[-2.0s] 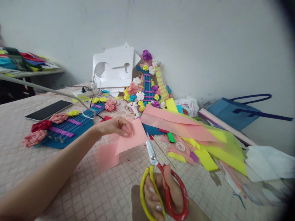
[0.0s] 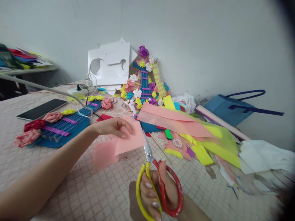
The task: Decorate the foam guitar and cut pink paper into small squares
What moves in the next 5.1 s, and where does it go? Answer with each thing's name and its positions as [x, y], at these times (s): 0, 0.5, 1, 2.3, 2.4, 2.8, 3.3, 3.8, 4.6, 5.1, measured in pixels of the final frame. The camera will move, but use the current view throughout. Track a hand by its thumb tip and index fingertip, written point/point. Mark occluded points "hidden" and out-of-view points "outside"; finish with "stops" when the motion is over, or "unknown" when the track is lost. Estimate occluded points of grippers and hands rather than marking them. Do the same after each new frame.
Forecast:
red and yellow handled scissors: [154, 176] [155, 174] [154, 175] [154, 173] [155, 173] [155, 173] [158, 168] [166, 147] [164, 152] [164, 152]
pink paper strip: [124, 142] [126, 146] [126, 145] [124, 151] [124, 151] [124, 152] [124, 152] [123, 153] [127, 153] [142, 144]
left hand: [126, 139]/[132, 135] [129, 142]/[135, 139] [128, 142]/[134, 138] [129, 149]/[136, 145] [129, 149]/[136, 145] [129, 151]/[136, 146] [128, 150]/[135, 145] [126, 151]/[133, 147] [132, 155]/[141, 147] [125, 145]/[133, 136]
right hand: [164, 159]/[150, 187] [162, 158]/[148, 185] [162, 159]/[149, 186] [162, 158]/[146, 183] [163, 158]/[147, 184] [163, 158]/[146, 184] [166, 156]/[152, 177] [167, 149]/[170, 148] [152, 146]/[149, 155] [169, 139]/[171, 141]

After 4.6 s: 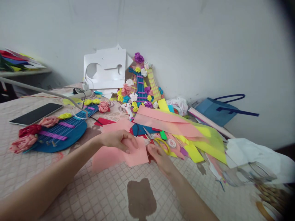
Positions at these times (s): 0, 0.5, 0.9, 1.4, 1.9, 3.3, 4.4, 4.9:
pink paper strip: [125, 154] [139, 145] [144, 144] [144, 142] [144, 142] [142, 134] [134, 141] [125, 142]
left hand: [130, 155]/[138, 148] [123, 147]/[130, 138] [124, 140]/[124, 138] [125, 135]/[123, 135] [127, 135]/[124, 136] [126, 123]/[122, 128] [130, 136]/[130, 140] [129, 137]/[123, 139]
right hand: [148, 146]/[146, 155] [164, 140]/[166, 142] [167, 141]/[169, 143] [170, 140]/[169, 141] [169, 140]/[169, 142] [168, 138]/[169, 137] [150, 147]/[146, 145] [120, 154]/[117, 154]

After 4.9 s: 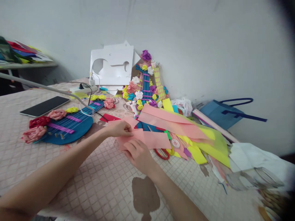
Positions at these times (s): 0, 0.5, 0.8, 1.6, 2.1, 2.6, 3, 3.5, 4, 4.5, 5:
pink paper strip: [130, 139] [141, 145] [140, 150] [140, 150] [140, 154] [138, 158] [139, 159] [135, 167] stops
left hand: [135, 135]/[128, 136] [139, 136]/[133, 138] [140, 141]/[132, 141] [138, 144]/[137, 140] [138, 148]/[140, 142] [136, 152]/[137, 147] [135, 155]/[138, 149] [133, 154]/[133, 151] [126, 157]/[130, 152] [129, 155]/[130, 151] [126, 157]/[131, 151]
right hand: [127, 151]/[124, 150] [157, 134]/[145, 139] [149, 141]/[147, 142] [150, 141]/[151, 144] [149, 142]/[148, 141] [146, 147]/[148, 144] [147, 148]/[147, 144] [144, 156]/[144, 151] stops

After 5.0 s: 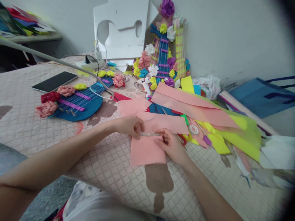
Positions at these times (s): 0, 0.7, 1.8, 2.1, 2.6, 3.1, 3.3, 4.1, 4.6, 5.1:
pink paper strip: [147, 150] [148, 151] [148, 151] [147, 146] [146, 147] [146, 147] [146, 147] [145, 148] [145, 147] [148, 144]
pink paper strip: [162, 123] [162, 123] [162, 123] [162, 123] [168, 123] [172, 124] [172, 125] [174, 124] [177, 123] [184, 124]
left hand: [137, 138]/[142, 133] [138, 138]/[143, 134] [138, 139]/[142, 134] [141, 135]/[143, 128] [150, 128]/[151, 129] [157, 121]/[159, 121] [159, 135]/[161, 137] [152, 134]/[156, 131] [151, 134]/[156, 131] [159, 129]/[154, 132]
right hand: [158, 141]/[156, 133] [166, 141]/[162, 132] [168, 152]/[164, 135] [168, 135]/[164, 137] [163, 136]/[162, 138] [164, 136]/[163, 138] [164, 137]/[162, 138] [163, 139]/[161, 139] [160, 142]/[160, 142] [161, 138]/[162, 143]

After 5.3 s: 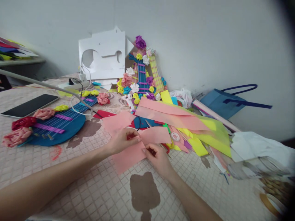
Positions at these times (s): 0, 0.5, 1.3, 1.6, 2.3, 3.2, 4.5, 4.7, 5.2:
red and yellow handled scissors: [165, 145] [165, 145] [165, 145] [165, 145] [165, 145] [158, 138] [157, 142] stops
pink paper strip: [129, 157] [134, 149] [120, 124] [119, 121] [117, 121] [125, 141] [125, 148] [126, 154] [127, 158]
pink paper strip: [152, 136] [152, 136] [147, 136] [147, 135] [142, 134] [130, 139] stops
left hand: [141, 139]/[137, 142] [138, 145]/[128, 143] [123, 124]/[126, 120] [121, 120]/[125, 117] [119, 119]/[123, 117] [129, 135]/[131, 136] [131, 142]/[122, 141] [132, 147]/[122, 144] [133, 152]/[124, 148]
right hand: [144, 150]/[145, 155] [151, 145]/[149, 148] [170, 136]/[171, 138] [170, 135]/[171, 135] [158, 130]/[159, 125] [157, 142]/[163, 138] [144, 150]/[150, 146] [145, 146]/[151, 146] [144, 149]/[148, 147]

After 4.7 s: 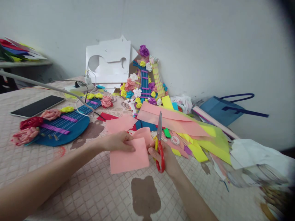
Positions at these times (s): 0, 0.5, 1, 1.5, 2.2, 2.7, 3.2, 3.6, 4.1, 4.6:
red and yellow handled scissors: [159, 145] [157, 146] [160, 145] [159, 146] [149, 166] [148, 167] [149, 167] [148, 167] [148, 166] [148, 164]
pink paper strip: [130, 157] [130, 160] [133, 156] [132, 152] [121, 128] stops
left hand: [135, 150]/[125, 147] [135, 155]/[127, 151] [131, 161]/[133, 156] [131, 153]/[134, 150] [122, 126]/[124, 123] [122, 127]/[125, 123] [121, 130]/[125, 125] stops
right hand: [148, 150]/[153, 149] [146, 152]/[150, 150] [148, 150]/[151, 148] [146, 151]/[150, 149] [152, 160]/[132, 174] [153, 155]/[132, 178] [140, 172]/[131, 166] unknown

